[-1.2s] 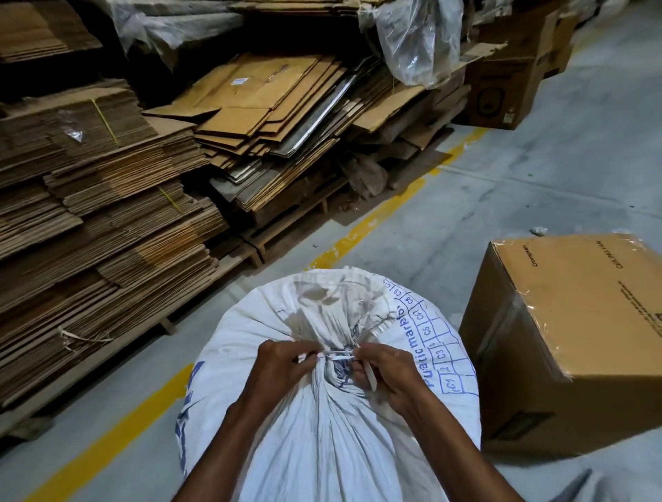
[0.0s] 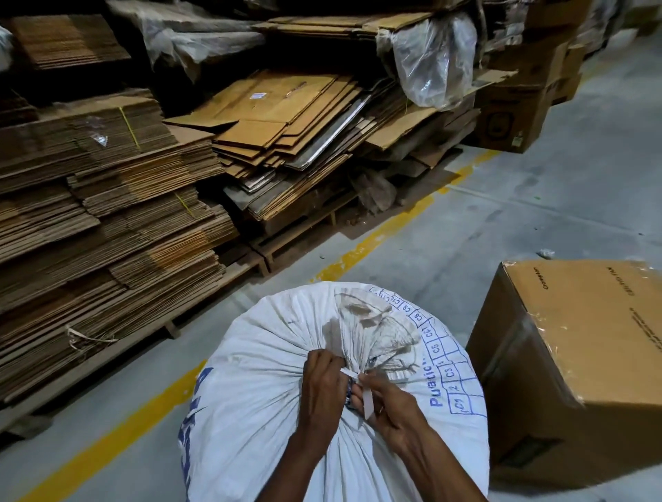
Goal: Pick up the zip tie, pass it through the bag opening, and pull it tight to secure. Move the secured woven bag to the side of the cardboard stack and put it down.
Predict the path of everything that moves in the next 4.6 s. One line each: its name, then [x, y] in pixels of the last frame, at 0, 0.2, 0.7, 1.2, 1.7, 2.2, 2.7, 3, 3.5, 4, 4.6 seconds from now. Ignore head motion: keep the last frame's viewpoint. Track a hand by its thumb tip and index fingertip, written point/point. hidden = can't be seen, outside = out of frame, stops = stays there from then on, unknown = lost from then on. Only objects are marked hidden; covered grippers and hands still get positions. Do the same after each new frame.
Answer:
white woven bag with blue print: [339, 404] [339, 403] [338, 401] [337, 394] [337, 391] [336, 394] [334, 402] [330, 403] [327, 400] [324, 402] [308, 366]
white zip tie: [354, 377] [355, 378] [347, 373] hidden hidden hidden [338, 381] [325, 375] hidden hidden hidden
left hand: [339, 375]/[346, 375] [339, 372]/[342, 377] [343, 349]/[330, 334] [348, 326]/[336, 352] [326, 331]/[324, 313] [333, 347]/[328, 324] [317, 342]/[331, 355] [300, 339]/[302, 343] [308, 356]/[321, 360] [302, 344]/[305, 346] [289, 281]/[294, 309]
right hand: [357, 384]/[355, 387] [358, 386]/[357, 390] [356, 371]/[356, 381] [326, 374]/[345, 370] [348, 338]/[347, 353] [348, 323]/[339, 348] [355, 358]/[366, 326] [337, 352]/[344, 357] [330, 351]/[340, 342] [333, 337]/[344, 362] [320, 276]/[343, 307]

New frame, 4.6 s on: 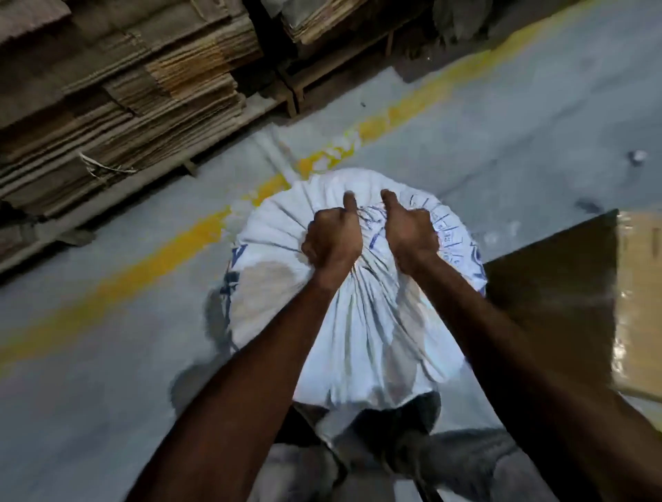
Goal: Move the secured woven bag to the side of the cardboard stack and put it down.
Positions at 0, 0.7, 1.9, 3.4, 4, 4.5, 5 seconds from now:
white woven bag with blue print: [355, 287] hidden hidden hidden outside outside outside

